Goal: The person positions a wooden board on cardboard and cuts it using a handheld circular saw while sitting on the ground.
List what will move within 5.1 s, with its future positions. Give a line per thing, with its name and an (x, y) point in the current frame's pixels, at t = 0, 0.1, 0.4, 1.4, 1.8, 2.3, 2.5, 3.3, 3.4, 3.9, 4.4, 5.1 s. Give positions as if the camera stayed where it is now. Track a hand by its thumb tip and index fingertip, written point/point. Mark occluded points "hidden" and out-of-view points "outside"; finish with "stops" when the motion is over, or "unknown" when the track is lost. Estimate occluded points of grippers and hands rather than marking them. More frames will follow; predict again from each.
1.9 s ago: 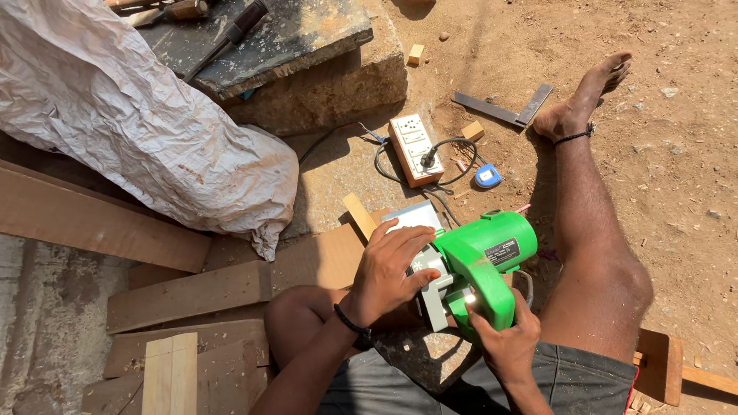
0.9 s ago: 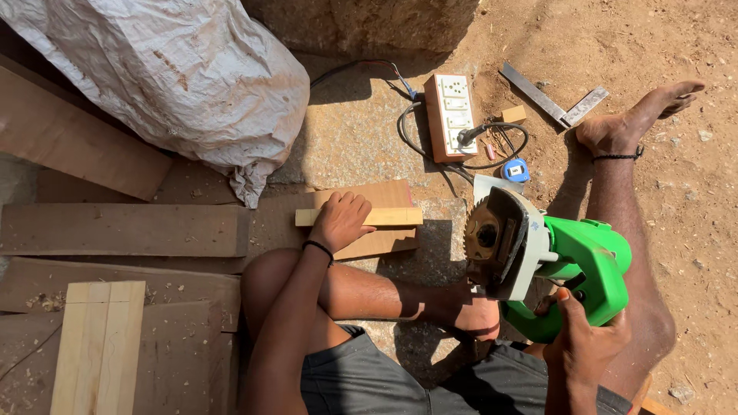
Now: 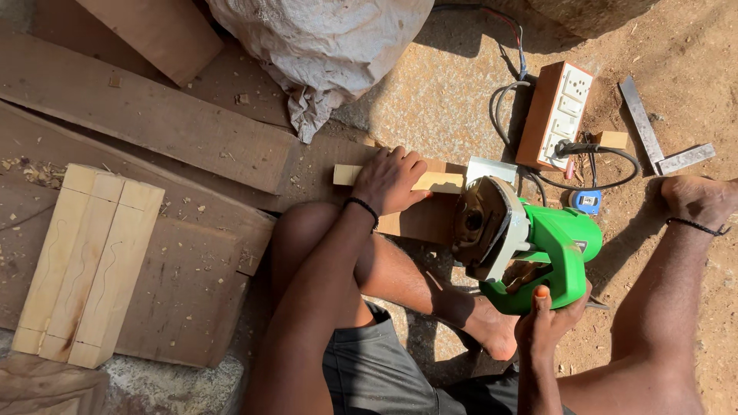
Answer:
green handheld circular saw: (525, 240) (522, 241) (519, 245) (536, 256) (542, 259) (521, 249) (519, 246) (564, 237) (570, 239) (588, 256) (619, 333) (683, 407)
left hand: (426, 195)/(418, 170) (429, 197)/(420, 169) (434, 197)/(422, 172) (505, 322)/(496, 277) (500, 323)/(512, 295) (517, 317)/(521, 283) (531, 317)/(524, 283) (565, 327)/(555, 293) (569, 336)/(558, 299) (572, 349)/(569, 311) (574, 389)/(574, 384) outside
right hand: (542, 286)/(562, 270) (550, 288)/(560, 275) (537, 290)/(563, 272) (538, 286)/(563, 279) (550, 296)/(602, 287) (600, 323)/(612, 303) (722, 207)/(719, 197) (587, 129)/(589, 111) (603, 118)/(611, 96) (711, 339)/(641, 275) outside/(694, 369) outside

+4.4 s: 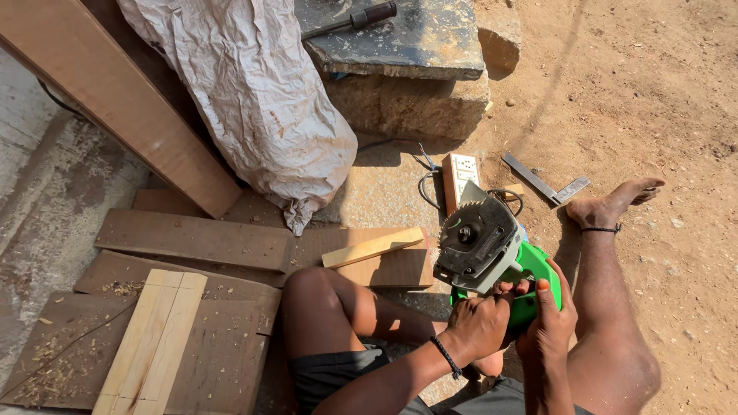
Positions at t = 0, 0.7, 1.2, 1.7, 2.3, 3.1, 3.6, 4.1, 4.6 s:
green handheld circular saw: (498, 256) (545, 280) (538, 246) (487, 227) (487, 222) (479, 221) (461, 215) (453, 218) (445, 222)
narrow pale wooden strip: (372, 247) (372, 247) (372, 247) (372, 247) (372, 247) (372, 247) (372, 238) (377, 230) (375, 232)
left hand: (501, 313)/(500, 309) (550, 333)/(555, 312) (561, 318)/(547, 291) (516, 290)/(505, 288) (519, 274)/(502, 270) (422, 256)/(408, 243) (387, 235)/(377, 219) stops
right hand: (542, 280)/(546, 259) (589, 309)/(605, 276) (562, 266)/(577, 235) (527, 244)/(530, 214) (525, 234)/(530, 206) (507, 226)/(521, 201) (482, 219)/(494, 194) (469, 223)/(478, 198) (458, 224)/(469, 202)

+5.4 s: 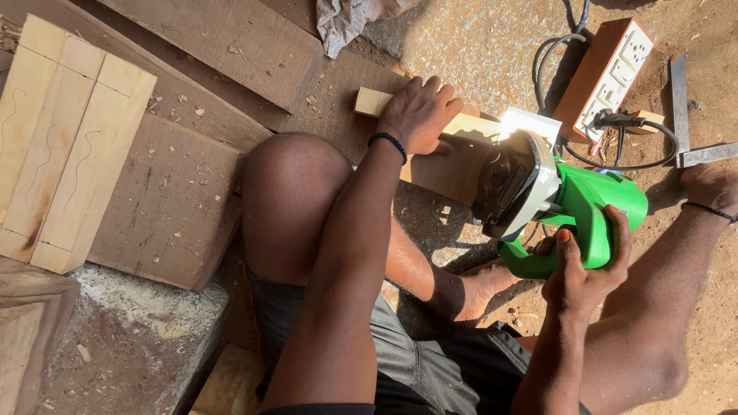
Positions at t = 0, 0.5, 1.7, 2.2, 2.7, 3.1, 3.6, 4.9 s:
left hand: (437, 137)/(443, 106) (442, 131)/(445, 105) (450, 133)/(442, 103) (452, 134)/(443, 104) (454, 131)/(443, 103) (450, 128)/(442, 103) stops

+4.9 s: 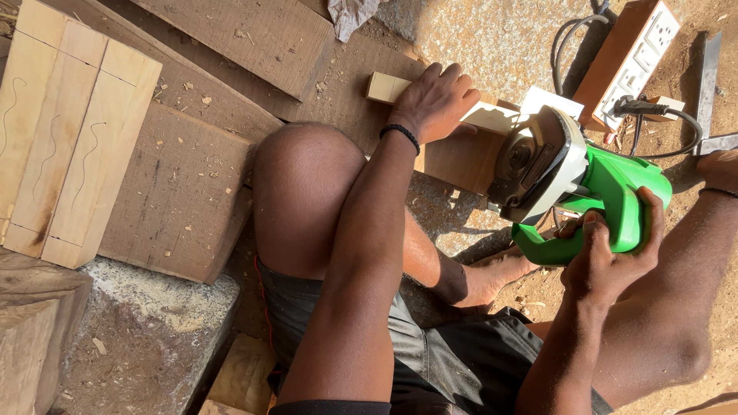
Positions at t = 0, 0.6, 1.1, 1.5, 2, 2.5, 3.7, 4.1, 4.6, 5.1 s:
green handheld circular saw: (578, 178) (578, 174) (576, 170) (577, 165) (579, 161) (580, 158) (576, 152) (575, 149) (580, 144) (583, 137)
left hand: (465, 114)/(460, 96) (455, 104)/(461, 97) (451, 104)/(458, 100) (449, 106)/(458, 100) (449, 105)/(457, 101) (450, 104)/(457, 101) (450, 103)/(454, 104) (448, 104)/(453, 105) (450, 108)/(452, 105) (454, 120)/(452, 110)
right hand: (595, 227)/(632, 193) (597, 220)/(635, 187) (596, 216)/(632, 180) (597, 211)/(636, 175) (600, 205)/(638, 167) (601, 201)/(639, 167) (602, 190)/(644, 153) (602, 189)/(644, 152) (605, 182)/(646, 147) (609, 175)/(652, 139)

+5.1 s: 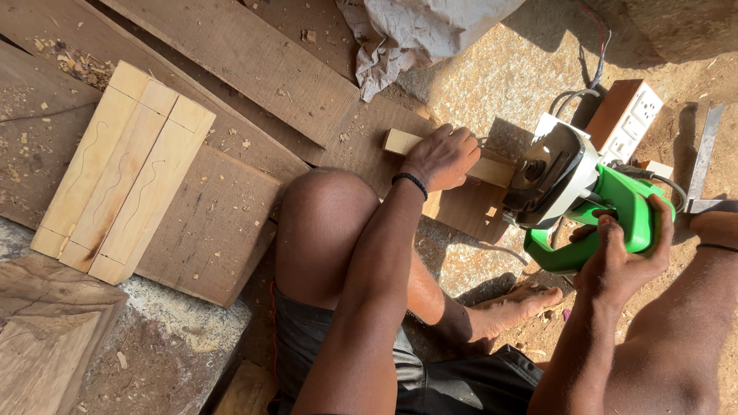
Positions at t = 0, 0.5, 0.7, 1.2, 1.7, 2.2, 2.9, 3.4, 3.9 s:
green handheld circular saw: (583, 190) (593, 181) (633, 148) outside (661, 377) (595, 394) (569, 386) (556, 360) (551, 365)
narrow pale wooden strip: (452, 159) (455, 159) (463, 162) (446, 163) (449, 173) (454, 175) (451, 168) stops
left hand: (463, 167)/(462, 158) (468, 177)/(466, 159) (478, 181)/(471, 161) (461, 176)/(462, 156) (445, 209)/(475, 172) (454, 210)/(480, 172) (465, 196)/(467, 167) (458, 188)/(469, 162) (460, 186)/(468, 160)
right hand: (608, 226)/(646, 196) (630, 199)/(666, 172) (688, 167)/(732, 136) outside outside outside/(665, 406) outside/(644, 390) (636, 404)/(600, 374) (617, 414)/(606, 360)

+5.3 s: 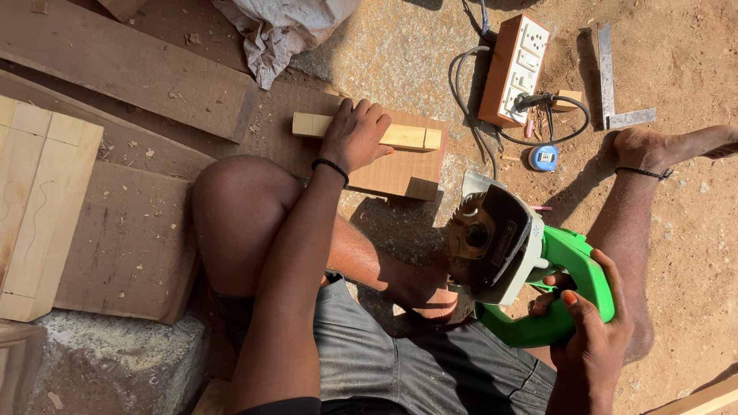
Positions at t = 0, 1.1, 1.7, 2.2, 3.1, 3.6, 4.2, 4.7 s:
green handheld circular saw: (527, 263) (487, 192) (480, 191) (481, 183) (481, 172) (476, 164) (481, 159) (479, 153)
left hand: (391, 152)/(380, 127) (394, 148)/(380, 124) (397, 146)/(383, 122) (396, 144)/(382, 125) (391, 141)/(381, 121) (388, 141)/(381, 124) stops
right hand: (569, 293)/(590, 249) (510, 214)/(530, 181) (502, 210)/(530, 183) (507, 204)/(533, 178) (507, 199)/(522, 167) (506, 189)/(525, 157) (511, 183)/(525, 152) (510, 174)/(523, 145)

